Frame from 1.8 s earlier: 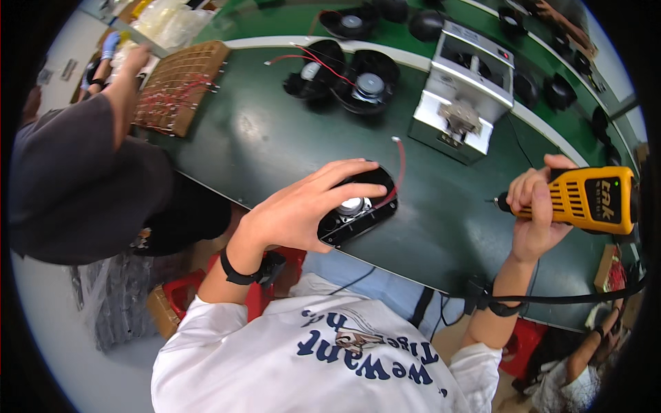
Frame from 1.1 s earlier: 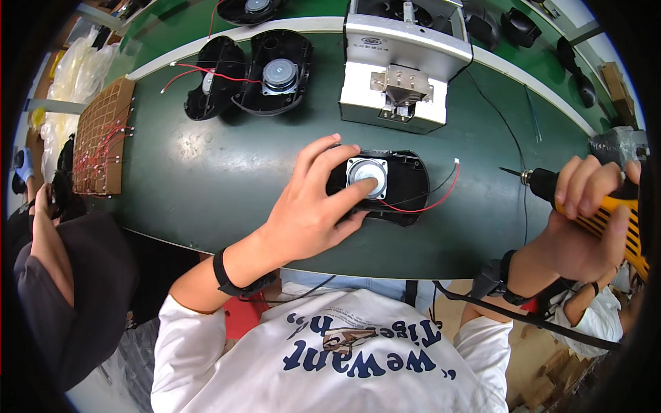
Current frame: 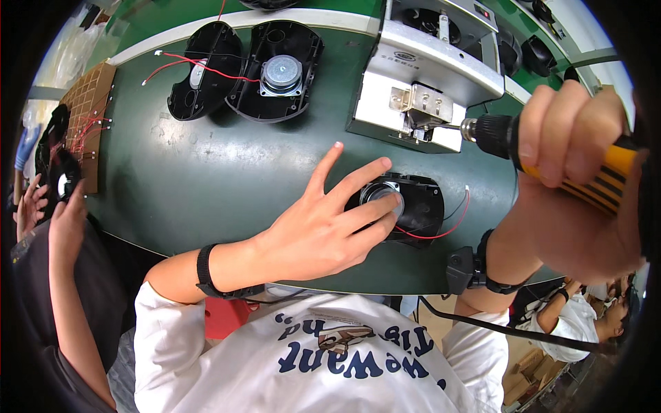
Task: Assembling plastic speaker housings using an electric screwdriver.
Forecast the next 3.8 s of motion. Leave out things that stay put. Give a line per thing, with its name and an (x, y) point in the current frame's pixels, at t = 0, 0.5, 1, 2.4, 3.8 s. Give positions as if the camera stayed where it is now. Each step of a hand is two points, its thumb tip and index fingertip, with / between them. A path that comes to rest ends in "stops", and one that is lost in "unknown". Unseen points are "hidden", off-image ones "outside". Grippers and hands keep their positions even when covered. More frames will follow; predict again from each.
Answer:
yellow and black electric screwdriver: (573, 160) (570, 159) (576, 252) (482, 214) (494, 212)
left hand: (360, 238)/(386, 219) (365, 240)/(388, 220) (368, 239)/(388, 223) (374, 241)/(381, 232) (359, 241)/(374, 222)
right hand: (638, 183)/(626, 108) (610, 162)/(587, 68) unknown

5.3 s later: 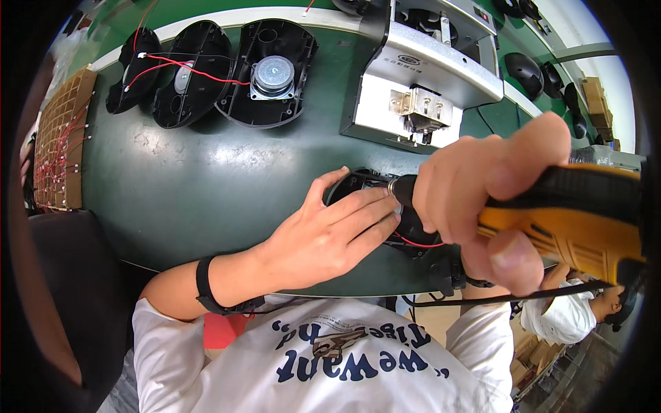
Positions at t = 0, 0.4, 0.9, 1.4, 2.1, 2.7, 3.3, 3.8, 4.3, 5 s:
yellow and black electric screwdriver: (527, 210) (533, 213) (528, 222) (519, 213) (518, 220) (520, 235) (511, 227) (515, 223) (510, 225) (511, 227)
black speaker housing with silver driver and red wire: (386, 210) (383, 209) (384, 211) (382, 210) (387, 212) (395, 220) stops
left hand: (363, 241)/(385, 221) (360, 239)/(390, 218) (366, 244)/(383, 227) (366, 249)/(373, 234) (365, 245)/(377, 227) (367, 256)/(380, 242) (364, 251)/(374, 243) (362, 253)/(378, 247) (363, 254)/(383, 241) (366, 257)/(386, 240)
right hand: (466, 266)/(503, 164) (487, 251)/(491, 144) (476, 251)/(492, 165) (489, 265)/(499, 164) (492, 273)/(519, 175) (472, 312)/(523, 229) (473, 305)/(524, 218) (471, 297)/(525, 211) (468, 290)/(526, 206) (471, 309)/(529, 217)

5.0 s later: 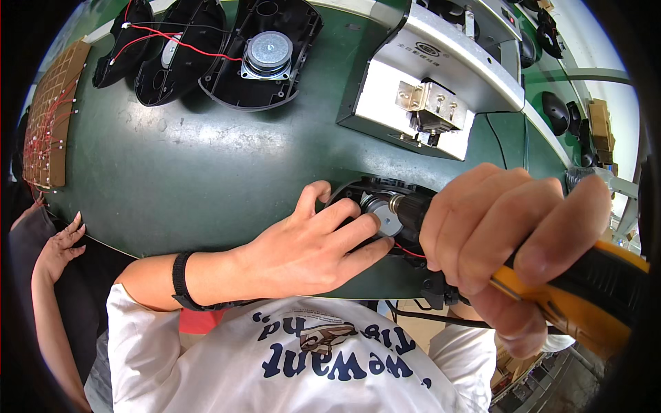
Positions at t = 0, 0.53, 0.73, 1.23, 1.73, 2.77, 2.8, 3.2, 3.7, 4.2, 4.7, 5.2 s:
yellow and black electric screwdriver: (529, 263) (528, 264) (523, 268) (510, 278) (507, 280) (601, 245) (597, 240) (589, 216) (545, 325) (515, 300) (490, 301) (486, 331)
black speaker housing with silver driver and red wire: (385, 220) (384, 220) (390, 218) (389, 217) (389, 218) (392, 223) (390, 222) (389, 216) (381, 202) (381, 202) (380, 200) (386, 200)
left hand: (353, 259)/(376, 243) (356, 258)/(377, 240) (360, 260)/(377, 238) (364, 263)/(378, 237) (360, 268)/(373, 239) (359, 254)/(381, 239) (359, 252)/(380, 239) (351, 246)/(377, 229) (348, 233)/(368, 223) (353, 237)/(358, 228) (354, 232)/(364, 220) (362, 235)/(376, 214)
right hand: (470, 347)/(551, 256) (484, 346)/(553, 244) (474, 349)/(546, 253) (434, 342)/(532, 250) (412, 335)/(481, 264) unknown

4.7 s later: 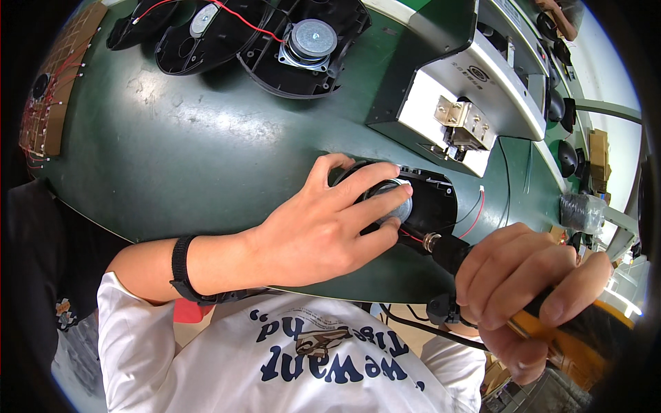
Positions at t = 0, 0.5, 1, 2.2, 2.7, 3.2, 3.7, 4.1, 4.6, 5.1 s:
yellow and black electric screwdriver: (529, 306) (512, 334) (508, 329) (563, 290) (584, 281) (575, 281) (550, 276) (535, 276) (528, 282) (531, 289)
black speaker housing with silver driver and red wire: (399, 206) (404, 207) (401, 206) (403, 210) (404, 210) (405, 213) (407, 218) stops
left hand: (369, 235)/(381, 225) (376, 238)/(393, 220) (372, 237)/(391, 219) (360, 236)/(389, 215) (363, 239)/(391, 218) (367, 244)/(404, 220) (367, 248)/(410, 223) (370, 248)/(408, 223) stops
right hand: (469, 368)/(540, 292) (459, 378)/(519, 326) (448, 396)/(510, 335) (579, 380)/(616, 291) (594, 347)/(607, 319) unknown

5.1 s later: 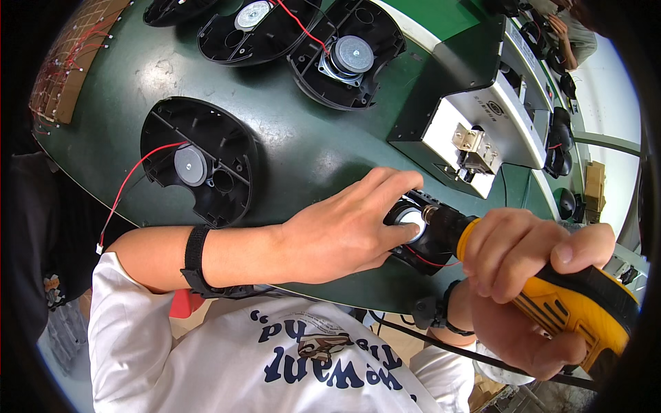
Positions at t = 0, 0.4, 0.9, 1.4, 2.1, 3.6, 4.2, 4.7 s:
yellow and black electric screwdriver: (532, 279) (547, 284) (564, 301) (554, 293) (537, 303) (551, 318) (538, 305) (531, 299)
black speaker housing with silver driver and red wire: (414, 229) (413, 228) (411, 222) (408, 226) (409, 225) (412, 222) (406, 217) (406, 222)
left hand: (376, 255)/(413, 234) (374, 254)/(417, 233) (373, 247)/(409, 225) (363, 245)/(382, 238) (364, 246)/(375, 237) (395, 223)/(399, 212) (381, 260)/(396, 229) (368, 246)/(386, 239)
right hand: (553, 393)/(574, 250) (561, 393)/(595, 268) (578, 388)/(613, 304) (558, 354)/(580, 312) (545, 387)/(567, 342) (564, 402)/(592, 347) (555, 379)/(572, 324) (515, 378)/(516, 328)

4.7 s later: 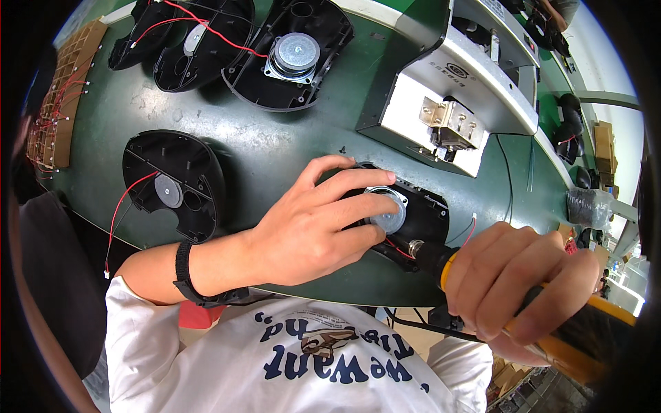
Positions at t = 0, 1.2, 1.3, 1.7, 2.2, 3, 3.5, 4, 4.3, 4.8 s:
yellow and black electric screwdriver: (522, 305) (518, 293) (509, 290) (517, 281) (522, 307) (511, 304) (515, 309) (527, 312) (519, 311) (529, 306)
black speaker housing with silver driver and red wire: (391, 215) (377, 205) (378, 206) (383, 208) (385, 210) (387, 212) (390, 213) (390, 213) (391, 214) (387, 209)
left hand: (355, 244)/(370, 235) (342, 239)/(352, 228) unknown
right hand: (494, 404)/(501, 341) (535, 390)/(534, 334) (525, 385)/(524, 331) (503, 373)/(521, 321) (500, 386)/(513, 346) (504, 404)/(503, 339) (491, 400)/(503, 347) outside/(536, 341) outside/(537, 343) outside/(541, 334)

